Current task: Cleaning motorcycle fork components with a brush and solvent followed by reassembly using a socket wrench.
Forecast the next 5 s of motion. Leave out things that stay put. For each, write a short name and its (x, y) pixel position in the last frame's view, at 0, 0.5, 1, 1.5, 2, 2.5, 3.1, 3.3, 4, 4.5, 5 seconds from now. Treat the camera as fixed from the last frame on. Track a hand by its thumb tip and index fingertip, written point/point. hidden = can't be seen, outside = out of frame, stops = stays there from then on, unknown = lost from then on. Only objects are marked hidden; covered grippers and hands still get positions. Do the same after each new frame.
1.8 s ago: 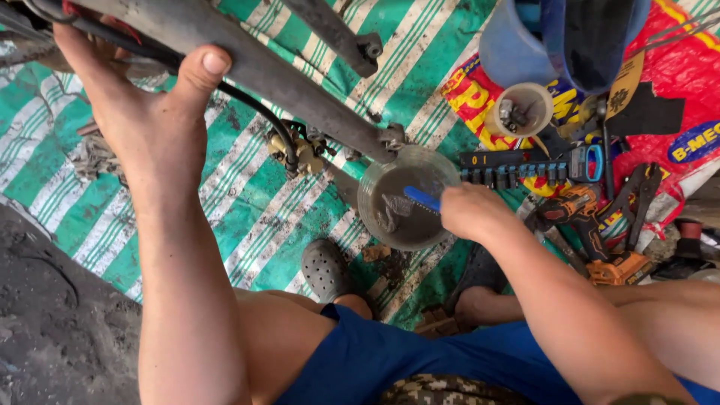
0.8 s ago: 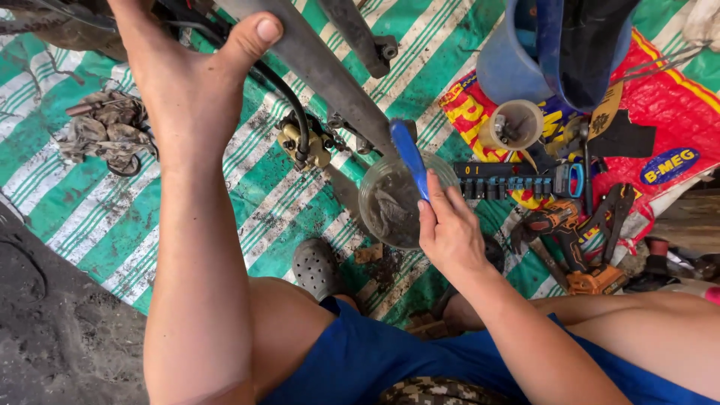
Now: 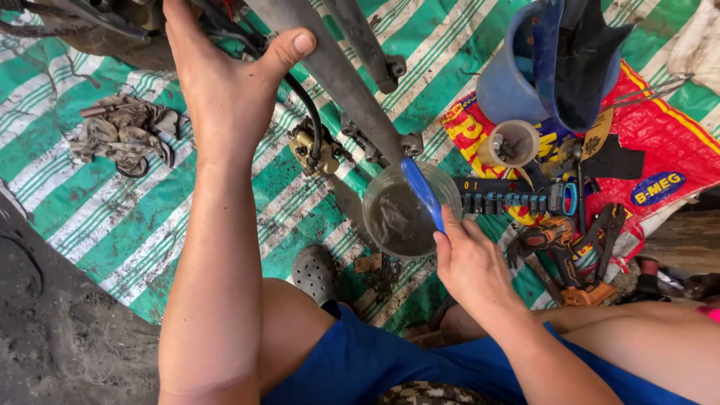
blue brush: (423, 192) (421, 201) (416, 207) (388, 171) (396, 190) (388, 178) (387, 172) (393, 177) (410, 184) (434, 187) (463, 234)
left hand: (313, 34)/outside (313, 30)/outside (314, 28)/outside (316, 27)/outside (314, 34)/outside (312, 34)/outside (313, 35)/outside (317, 39)/outside (316, 31)/outside (326, 42)/outside (302, 133)/(287, 91)
right hand: (440, 230)/(446, 201) (446, 226)/(447, 221) (440, 237)/(442, 235) (401, 200)/(404, 194) (406, 214)/(411, 215) (402, 206)/(405, 205) (402, 189)/(408, 190) (410, 193)/(418, 193) (415, 193)/(422, 195) (447, 208)/(454, 207) (490, 258)/(483, 237)

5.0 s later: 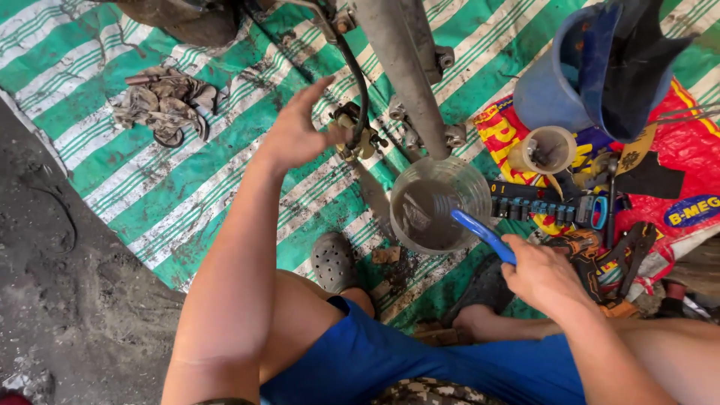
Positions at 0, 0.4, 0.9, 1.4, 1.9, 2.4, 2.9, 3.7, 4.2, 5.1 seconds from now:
blue brush: (484, 235) (487, 229) (501, 203) (489, 214) (490, 209) (468, 210) (458, 218) (434, 222) (421, 196) (384, 108)
gold brake caliper: (356, 133) (362, 146) (347, 136) (396, 197) (436, 210) (426, 178) (376, 138) (312, 110) stops
left hand: (343, 114)/(331, 71) (367, 151)/(353, 119) (343, 143)/(326, 101) (380, 186)/(392, 159) (406, 188)/(425, 165) (402, 170)/(406, 137) (371, 140)/(363, 105) (229, 205)/(254, 202) (172, 25)/(185, 13) (213, 21)/outside
right hand: (508, 262)/(503, 241) (506, 259)/(509, 236) (511, 241)/(519, 218) (501, 244)/(509, 225) (505, 246)/(507, 220) (482, 239)/(482, 215) (473, 232)/(474, 210) (433, 232)/(442, 222) (437, 214)/(441, 212) (392, 165)/(404, 119)

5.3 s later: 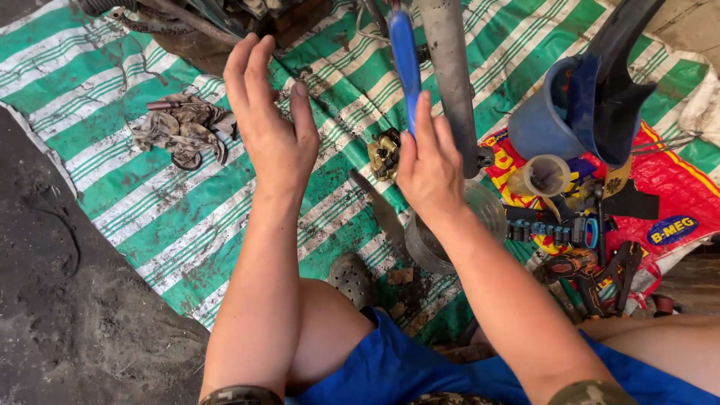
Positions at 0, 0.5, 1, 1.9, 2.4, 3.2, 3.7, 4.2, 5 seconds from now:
blue brush: (406, 65) (423, 119) (413, 97) (423, 103) (398, 79) (409, 134) (453, 232) (436, 245) (473, 204)
left hand: (293, 88)/(269, 42) (299, 89)/(264, 45) (314, 95)/(278, 52) (313, 88)/(276, 49) (314, 90)/(275, 52) (311, 88)/(274, 51) (310, 87)/(273, 51) (298, 93)/(275, 51) (314, 90)/(285, 50)
right hand: (411, 144)/(426, 105) (420, 169)/(431, 130) (421, 157)/(430, 123) (426, 160)/(440, 125) (404, 142)/(419, 104) (415, 171)/(424, 136) (469, 245)/(467, 217) (438, 247)/(438, 250) (494, 255)/(492, 214)

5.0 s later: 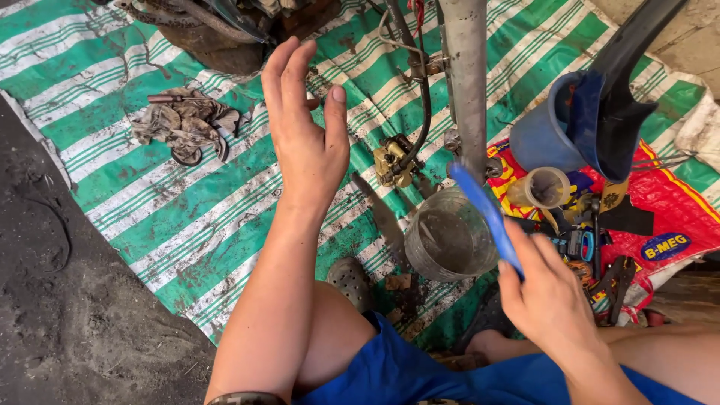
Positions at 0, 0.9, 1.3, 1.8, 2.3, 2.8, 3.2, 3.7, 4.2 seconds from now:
blue brush: (486, 214) (442, 123) (428, 140) (418, 109) (414, 163) (432, 242) stops
left hand: (338, 87)/(312, 45) (341, 95)/(314, 54) (342, 99)/(317, 58) (348, 107)/(326, 68) (350, 109)/(328, 70) (360, 179)/(336, 165) (408, 293)/(424, 267) (446, 289)/(462, 258) (438, 282)/(443, 256)
right hand: (504, 267)/(505, 226) (447, 168)/(456, 131) (440, 185)/(447, 147) (430, 171)/(439, 135) (435, 205)/(449, 175) (505, 293)/(493, 264) (631, 277)/(602, 252) (558, 281)/(544, 279) (492, 237)/(492, 242)

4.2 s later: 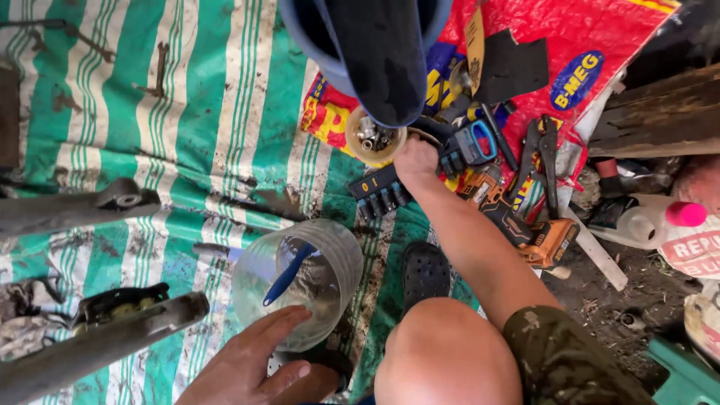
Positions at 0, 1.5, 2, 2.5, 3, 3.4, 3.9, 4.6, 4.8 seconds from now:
ratchet wrench: (496, 133) hidden hidden hidden hidden hidden (507, 161) (518, 133) (544, 129)
small metal socket: hidden outside outside outside outside outside (272, 401) (308, 350) (307, 346)
black sandpaper sheet: (514, 66) (514, 66) (514, 66) (514, 66) (514, 66) (514, 66) (514, 66) (550, 92) (536, 84)
yellow-backed sandpaper piece: (475, 47) (475, 47) (475, 47) (475, 47) (475, 47) (475, 47) (475, 47) (519, 72) (546, 74)
left hand: (304, 369)/(305, 314) outside outside outside outside outside outside/(264, 383) (294, 363)/(314, 337) (298, 349)/(324, 328)
right hand: (405, 146)/(411, 147) outside/(194, 379) (321, 331)/(293, 305) (342, 327)/(321, 297) (353, 323)/(333, 290) (582, 201)/(564, 162) (516, 158)/(510, 150) (510, 140)/(515, 145) (547, 117)/(539, 126)

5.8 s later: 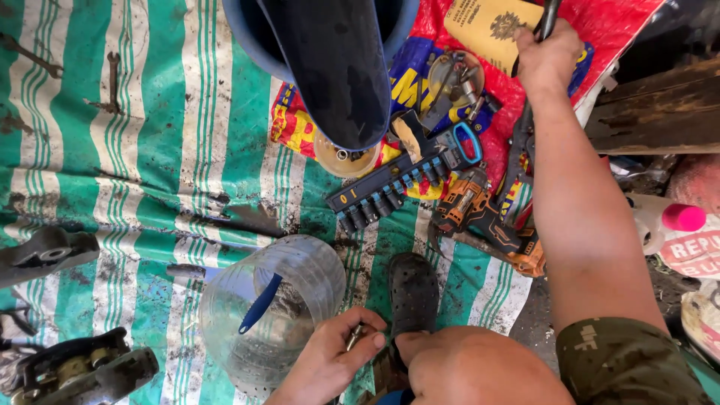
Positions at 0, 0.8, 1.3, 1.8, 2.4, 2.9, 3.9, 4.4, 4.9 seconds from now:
ratchet wrench: (542, 28) (520, 93) (503, 61) (468, 74) (493, 91) (449, 219) (473, 228) (475, 213) (470, 215)
small metal socket: (354, 336) (383, 331) (384, 326) (391, 311) (409, 259) (422, 220) (378, 251) (418, 228) (455, 206)
yellow-backed sandpaper piece: (493, 29) (454, 30) (454, 30) (454, 30) (454, 30) (454, 30) (454, 30) hidden hidden
left hand: (378, 340)/(381, 334) (405, 336)/(409, 329) (404, 333)/(407, 328) (415, 314)/(418, 309) (436, 225)/(438, 226) (416, 215)/(418, 210) (396, 255)/(386, 246) (446, 124)/(433, 124) (449, 192)/(445, 197)
right hand: (519, 33)/(531, 35) (489, 105)/(499, 96) (478, 61)/(491, 58) (466, 92)/(473, 88) (476, 124)/(486, 124) (422, 232)/(441, 236) (447, 225)/(450, 229) (464, 191)/(467, 204) (465, 200)/(461, 205)

